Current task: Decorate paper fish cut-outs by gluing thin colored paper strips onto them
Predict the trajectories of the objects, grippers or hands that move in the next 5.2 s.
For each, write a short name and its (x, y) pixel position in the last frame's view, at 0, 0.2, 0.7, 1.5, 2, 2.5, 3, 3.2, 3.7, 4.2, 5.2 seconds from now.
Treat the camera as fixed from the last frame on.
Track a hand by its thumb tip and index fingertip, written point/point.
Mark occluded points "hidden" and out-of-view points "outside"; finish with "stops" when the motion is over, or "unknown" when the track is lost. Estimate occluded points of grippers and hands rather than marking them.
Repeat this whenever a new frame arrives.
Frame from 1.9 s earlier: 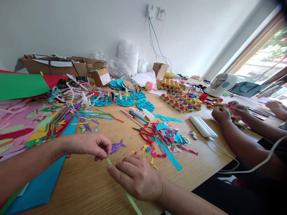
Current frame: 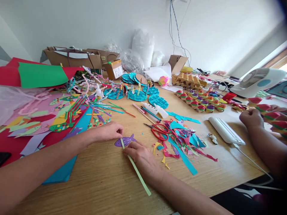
light green paper strip: (134, 165) (134, 165) (133, 165) (133, 165) (132, 166) (131, 164) (128, 165) (129, 170) stops
left hand: (121, 137)/(119, 139) (120, 137)/(119, 139) (120, 137)/(120, 139) (120, 137)/(120, 139) (120, 136)/(120, 139) (120, 136)/(120, 138) (119, 135)/(119, 138) (117, 130)/(119, 132) (120, 159)/(128, 160) (119, 162)/(128, 160) (109, 139)/(121, 139)
right hand: (127, 154)/(123, 156) (126, 154)/(124, 156) (126, 154)/(123, 156) (125, 154)/(124, 156) (126, 154)/(125, 157) (125, 155)/(124, 157) (127, 187)/(129, 178) outside/(136, 199) (131, 141)/(126, 144) (125, 142)/(121, 145) (128, 148)/(120, 148)

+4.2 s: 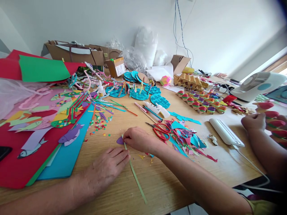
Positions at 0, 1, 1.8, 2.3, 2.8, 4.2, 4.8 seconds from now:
left hand: (122, 160)/(130, 158) (112, 137)/(124, 137) (113, 136)/(125, 135) (114, 136)/(125, 135) (98, 107)/(104, 107) (109, 107)/(112, 109) (110, 109)/(111, 111)
right hand: (127, 140)/(123, 143) (131, 147)/(123, 146) (127, 148)/(119, 145) (130, 156)/(125, 152) (131, 158)/(130, 163) (127, 148)/(126, 151) (127, 149)/(126, 152)

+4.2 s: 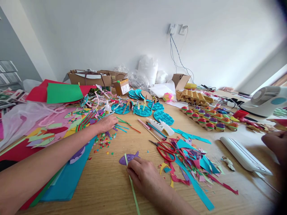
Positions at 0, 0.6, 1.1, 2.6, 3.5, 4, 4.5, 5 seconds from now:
thin blue paper strip: hidden hidden (125, 127) (160, 200) (153, 199) (149, 191) (142, 192) (140, 194)
left hand: (114, 124)/(116, 126) (115, 126)/(116, 128) (127, 124)/(128, 126) (138, 149)/(140, 151) (143, 150)/(136, 157) (139, 150)/(133, 152) (128, 150)/(127, 151) (126, 151)/(126, 153)
right hand: (129, 169)/(128, 173) (129, 170)/(128, 174) (147, 146)/(147, 142) (151, 182)/(153, 175) (144, 180)/(138, 179) (141, 177)/(140, 164) (139, 180)/(131, 171) (136, 179)/(127, 174)

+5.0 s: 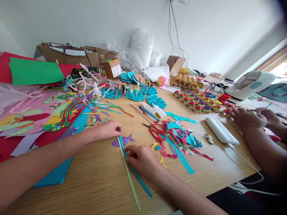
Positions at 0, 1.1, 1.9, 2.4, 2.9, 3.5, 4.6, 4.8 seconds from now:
right hand: (129, 158)/(121, 155) (129, 158)/(121, 155) (129, 159)/(122, 158) (131, 162)/(126, 158) (134, 142)/(127, 145) (125, 143)/(121, 146) (125, 131)/(122, 133) (133, 141)/(131, 143)

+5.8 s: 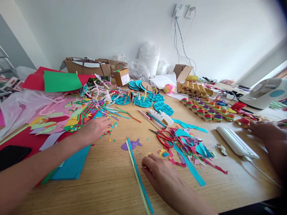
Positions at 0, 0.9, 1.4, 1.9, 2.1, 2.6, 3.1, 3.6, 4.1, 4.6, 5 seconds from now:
thin blue paper strip: (139, 174) (139, 175) (140, 173) (140, 174) (140, 173) (140, 175) (141, 175) (141, 174) (141, 174) (143, 173) (147, 155)
left hand: (107, 128)/(110, 130) (125, 163)/(131, 164) (125, 163)/(132, 162) (122, 162)/(129, 164) (118, 156)/(127, 158) (119, 153)/(129, 154) (120, 154)/(130, 154) (121, 155)/(131, 154) stops
right hand: (145, 167)/(144, 172) (145, 183)/(144, 184) (147, 180)/(143, 181) (147, 177)/(145, 181) (147, 174)/(145, 180) (141, 166)/(139, 166) (140, 161)/(138, 165) (137, 157)/(137, 159) (137, 154)/(136, 157) (136, 153)/(135, 155) (137, 144)/(138, 146)

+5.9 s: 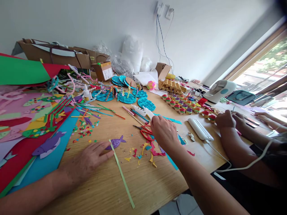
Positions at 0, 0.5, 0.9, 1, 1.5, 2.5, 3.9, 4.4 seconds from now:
short yellow paper strip: hidden hidden hidden hidden hidden hidden (117, 137) (116, 144)
left hand: (97, 154)/(114, 154) (96, 154)/(115, 154) (95, 153)/(115, 150) (95, 154)/(114, 149) (78, 116)/(81, 116) unknown
right hand: (152, 121)/(152, 124) (143, 116)/(141, 117) (139, 122)/(139, 124) (139, 121)/(139, 123) (139, 134)/(137, 138) (140, 150)/(137, 156) (126, 141)/(120, 142) (120, 150)/(120, 153)

